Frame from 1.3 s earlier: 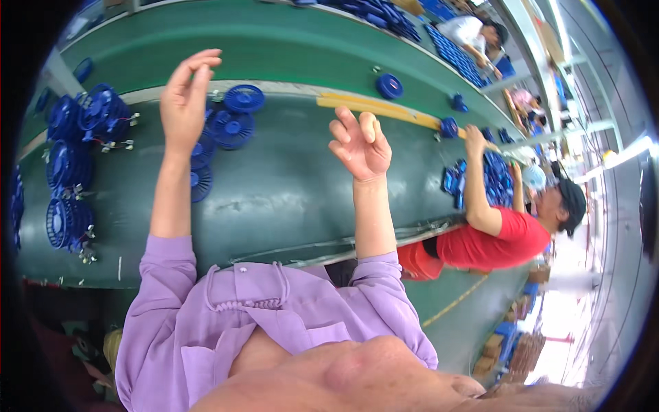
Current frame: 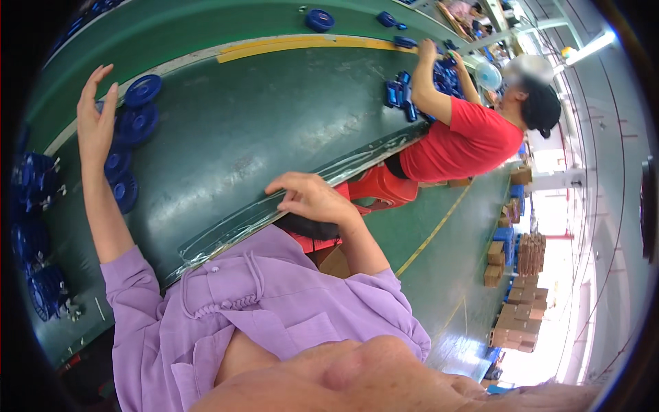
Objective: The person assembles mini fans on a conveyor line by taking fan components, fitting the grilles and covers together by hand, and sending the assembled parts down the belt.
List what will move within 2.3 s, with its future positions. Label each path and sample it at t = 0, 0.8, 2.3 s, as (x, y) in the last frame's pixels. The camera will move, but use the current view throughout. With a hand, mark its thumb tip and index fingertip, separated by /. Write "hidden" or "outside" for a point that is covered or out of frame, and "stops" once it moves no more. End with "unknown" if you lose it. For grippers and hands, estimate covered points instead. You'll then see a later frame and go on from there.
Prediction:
blue round fan cover: (143, 90) (155, 86) (113, 77)
blue fan head with wired circuit board: (106, 115) (117, 115) (97, 89)
left hand: (121, 77)/(119, 59) (107, 113)/(112, 98) (89, 96)/(88, 91)
right hand: (286, 200)/(283, 193) (157, 114)/(152, 92) (107, 97)/(108, 72)

